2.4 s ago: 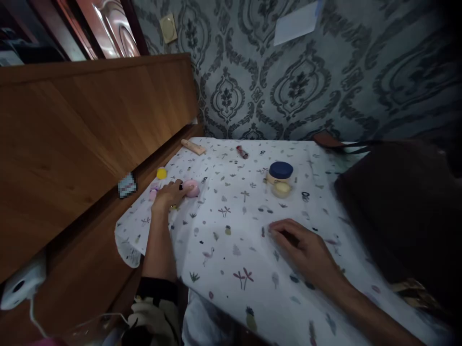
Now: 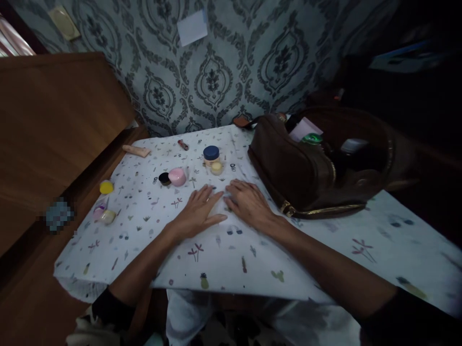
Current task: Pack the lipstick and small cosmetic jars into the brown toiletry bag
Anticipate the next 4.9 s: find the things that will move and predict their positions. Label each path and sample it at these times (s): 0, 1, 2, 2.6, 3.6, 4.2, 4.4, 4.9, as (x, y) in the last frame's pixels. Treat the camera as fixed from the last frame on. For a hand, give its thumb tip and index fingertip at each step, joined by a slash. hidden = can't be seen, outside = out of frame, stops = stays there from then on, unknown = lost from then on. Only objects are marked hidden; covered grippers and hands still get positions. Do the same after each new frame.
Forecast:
gold cosmetic tube: hidden (219, 195) (233, 200) (229, 197) (226, 197) (228, 194) (230, 195) (226, 195)
left hand: (225, 216)/(222, 192) (217, 178)/(218, 179) (238, 206)/(231, 205) (241, 210)/(227, 205) (240, 208)/(229, 205) (237, 201)/(228, 199) (229, 188)/(226, 201) (232, 181)/(221, 200)
right hand: (227, 198)/(226, 194) (218, 197)/(223, 194) (237, 179)/(246, 193) (236, 180)/(228, 181) (230, 182)/(231, 192) stops

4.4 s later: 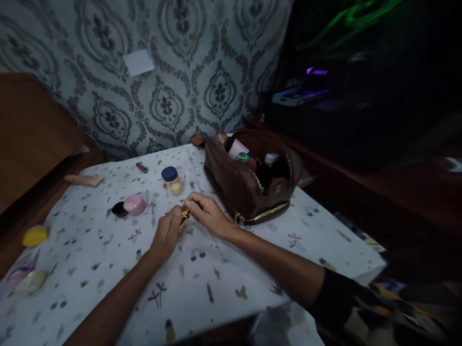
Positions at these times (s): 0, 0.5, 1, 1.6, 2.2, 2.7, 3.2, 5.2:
gold cosmetic tube: (184, 217) (180, 219) (195, 196) (277, 162) (270, 166) (273, 161) (262, 162) (268, 192)
left hand: (183, 210)/(184, 223) (184, 202)/(178, 223) (189, 175)/(192, 196) (252, 189)/(266, 179) (246, 190)/(266, 179) (248, 192)/(264, 176) (258, 180)/(257, 165) (244, 183)/(255, 167)
right hand: (184, 201)/(188, 211) (184, 205)/(185, 211) (209, 192)/(201, 193) (281, 156)/(274, 162) (264, 171)/(274, 178) (264, 161)/(272, 170) (265, 169)/(261, 138) (266, 187)/(263, 197)

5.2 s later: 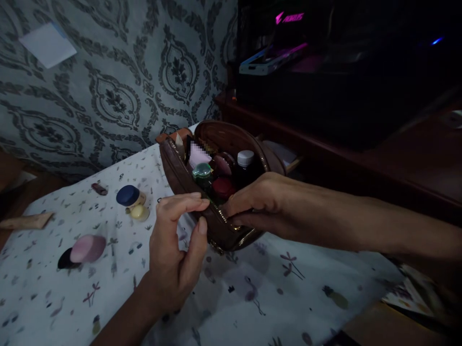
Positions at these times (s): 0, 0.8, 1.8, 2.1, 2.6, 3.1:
gold cosmetic tube: (235, 226) hidden (229, 213) (239, 208) (249, 208) (242, 152)
left hand: (197, 222)/(203, 203) (198, 223)/(209, 204) (196, 223)/(215, 218) (195, 224)/(213, 218) (215, 226)/(220, 207) (220, 225)/(216, 209)
right hand: (231, 220)/(230, 234) (239, 226)/(232, 231) (237, 220)/(228, 221) (241, 218)/(236, 217) (259, 216)/(243, 210) (265, 152)/(245, 147)

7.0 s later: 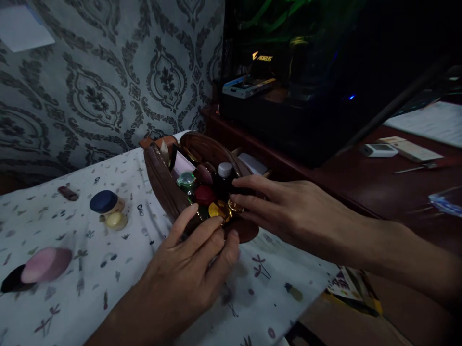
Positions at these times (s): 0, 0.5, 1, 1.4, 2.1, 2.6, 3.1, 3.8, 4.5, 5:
left hand: (221, 253)/(236, 235) (200, 240)/(210, 217) (191, 240)/(207, 226) (184, 245)/(201, 224) (117, 287)/(127, 272) (54, 275)/(70, 260) (15, 270)/(11, 260) outside outside outside

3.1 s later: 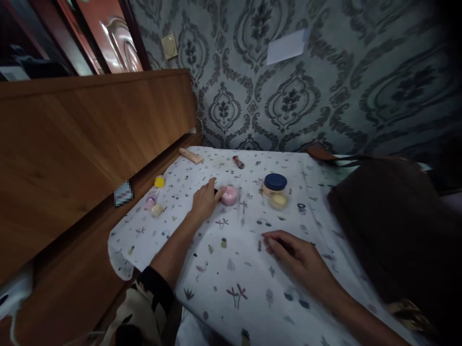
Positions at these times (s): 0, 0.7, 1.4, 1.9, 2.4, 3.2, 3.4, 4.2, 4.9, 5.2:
white jar with yellow lid: (160, 182) (172, 179) (184, 177) (199, 178) (218, 185) (220, 183) (218, 181) (226, 175) (285, 236) (281, 242)
left hand: (225, 188)/(216, 181) (173, 180)/(164, 174) (185, 180)/(185, 173) (195, 176)/(198, 170) (216, 179)/(221, 178) (218, 185)/(223, 178) (221, 184)/(222, 176) (229, 165)/(227, 170) (294, 231)/(289, 223) (292, 237)/(277, 237)
right hand: (268, 239)/(262, 241) (264, 241)/(260, 244) (266, 240)/(262, 246) (268, 241)/(262, 245) (264, 241)/(260, 245) (265, 241)/(261, 246) (267, 241)/(262, 245) (280, 241)/(269, 238) (269, 242)/(273, 230) (264, 248)/(273, 238)

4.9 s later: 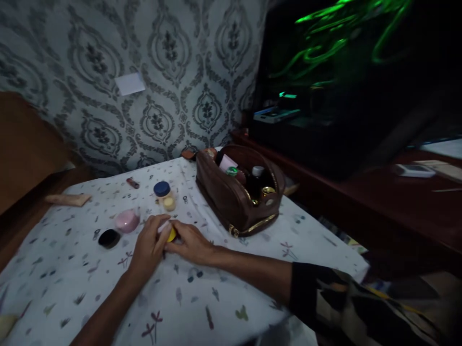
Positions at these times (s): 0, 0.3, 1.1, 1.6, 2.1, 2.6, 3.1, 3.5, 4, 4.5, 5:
white jar with yellow lid: (168, 233) (170, 238) (165, 238) (172, 226) (190, 220) (254, 178) (260, 172) (257, 184) (253, 190) (255, 187) (255, 193)
left hand: (170, 225)/(171, 219) (171, 229)/(168, 235) (160, 215)/(173, 224) (178, 231)/(171, 221) (191, 230)/(184, 208) (244, 199)/(238, 175) (244, 210)/(260, 201) (244, 210)/(258, 205) (240, 209)/(257, 206) (238, 213)/(255, 209) (237, 212)/(252, 209)
right hand: (162, 245)/(164, 232) (163, 253)/(168, 238) (162, 245)/(161, 228) (172, 212)/(173, 226) (188, 227)/(187, 212) (263, 180)/(254, 163) (253, 179)/(251, 169) (256, 188)/(252, 184) (256, 189)/(259, 190) (254, 186)/(261, 189) (249, 194)/(251, 194)

